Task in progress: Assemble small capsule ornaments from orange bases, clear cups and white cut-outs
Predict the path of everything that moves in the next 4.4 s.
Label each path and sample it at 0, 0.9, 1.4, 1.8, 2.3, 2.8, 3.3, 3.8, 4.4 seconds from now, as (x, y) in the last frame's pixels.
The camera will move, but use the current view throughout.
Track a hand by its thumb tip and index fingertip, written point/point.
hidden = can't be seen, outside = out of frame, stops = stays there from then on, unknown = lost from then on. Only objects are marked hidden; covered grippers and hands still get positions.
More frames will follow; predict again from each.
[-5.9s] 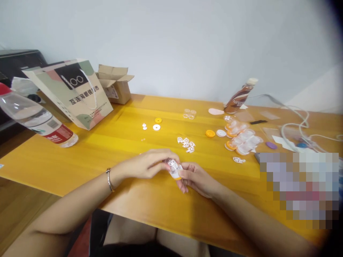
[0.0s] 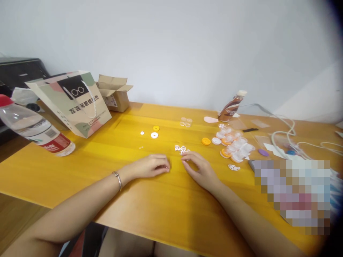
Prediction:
white plastic disc: (154, 135) (167, 158) (168, 169) (167, 170) (166, 169) (168, 170) (169, 170) (171, 167) (172, 167)
left hand: (168, 168)/(171, 168) (162, 160)/(166, 162) (165, 171)/(168, 172) (140, 146)/(139, 148) (140, 145)/(137, 149) (165, 168)/(166, 169) (166, 170)/(168, 169) (166, 168)/(172, 166) (165, 170)/(172, 168)
right hand: (186, 162)/(182, 161) (186, 163)/(182, 162) (185, 163)/(182, 162) (185, 163)/(182, 162) (173, 177)/(167, 173) (172, 181)/(164, 174) (173, 179)/(166, 174) (175, 176)/(167, 170) (176, 172)/(170, 171)

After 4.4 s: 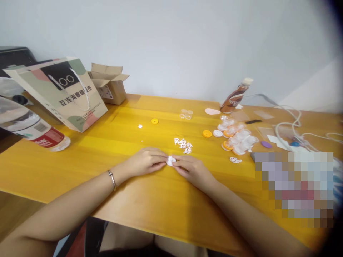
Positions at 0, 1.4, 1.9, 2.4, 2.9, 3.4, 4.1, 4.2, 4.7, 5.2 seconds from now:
tiny white round piece: (135, 158) (135, 158) (135, 158) (135, 158) (135, 158) (135, 158) hidden hidden hidden (146, 155)
left hand: (164, 164)/(171, 162) (169, 163)/(170, 162) (170, 161)/(170, 160) (146, 148)/(146, 146) (141, 160)/(138, 158) (144, 155)/(143, 157) (166, 167)/(163, 168) (166, 167)/(165, 168) (166, 168)/(168, 169) (148, 157)/(146, 154)
right hand: (176, 165)/(170, 165) (174, 166)/(168, 162) (174, 164)/(169, 163) (172, 164)/(174, 158) stops

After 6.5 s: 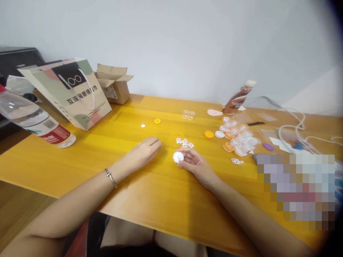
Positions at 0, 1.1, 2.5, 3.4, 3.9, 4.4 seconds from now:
orange round base: (209, 134) (209, 134) (209, 134) (209, 134) (208, 132) (166, 142)
left hand: (157, 148)/(159, 149) (172, 158)/(173, 157) (175, 157)/(175, 157) (194, 142)/(198, 137) (206, 133)/(206, 133) (163, 140)/(169, 134)
right hand: (178, 163)/(178, 152) (176, 163)/(181, 154) (175, 166)/(178, 154) (177, 170)/(175, 156) (178, 171)/(175, 156) (178, 163)/(178, 151)

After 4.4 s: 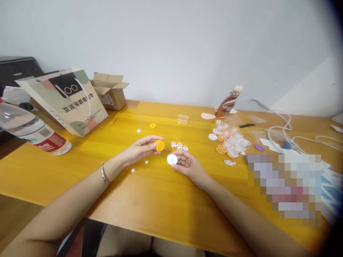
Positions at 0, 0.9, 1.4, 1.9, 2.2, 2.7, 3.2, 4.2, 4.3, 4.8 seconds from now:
orange round base: (160, 146) (169, 159) (168, 162) (168, 162) (168, 163) (168, 161) (167, 163) (166, 175) stops
left hand: (157, 144)/(163, 138) (169, 163)/(173, 155) (167, 165)/(171, 157) (169, 167)/(169, 161) (169, 168)/(171, 161) (168, 164)/(172, 159) (168, 169)/(171, 161) (163, 180)/(169, 174) (164, 181)/(170, 175) (172, 163)/(175, 145)
right hand: (172, 166)/(173, 154) (170, 166)/(171, 157) (169, 167)/(168, 158) (169, 168)/(168, 160) (169, 169)/(168, 160) (170, 166)/(169, 160) (171, 166)/(168, 162) (227, 164)/(226, 161) (227, 162)/(225, 161) (193, 151)/(192, 153)

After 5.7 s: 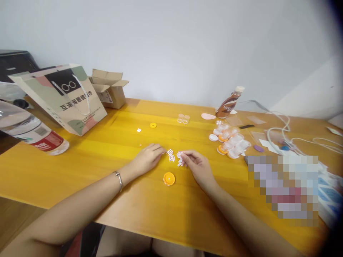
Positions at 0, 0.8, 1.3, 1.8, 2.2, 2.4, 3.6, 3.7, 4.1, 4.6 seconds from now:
white patterned cut-out: (180, 155) (172, 164) (171, 164) (171, 162) (171, 160) (172, 159) (181, 153) (180, 154) (178, 156) (174, 158)
left hand: (163, 153)/(167, 152) (171, 162)/(177, 160) (169, 161)/(172, 160) (169, 160)/(172, 159) (171, 161)/(171, 161) (171, 161)/(171, 161) (167, 162)/(173, 161) (167, 162)/(170, 163) (165, 159)/(170, 158) (168, 162)/(176, 157)
right hand: (182, 153)/(180, 154) (174, 161)/(172, 159) (174, 161)/(171, 158) (171, 165)/(170, 159) (171, 164)/(176, 158) (171, 165)/(178, 161) (180, 155)/(179, 153) (180, 156)/(179, 153) (177, 158)/(176, 154) (173, 165)/(172, 157)

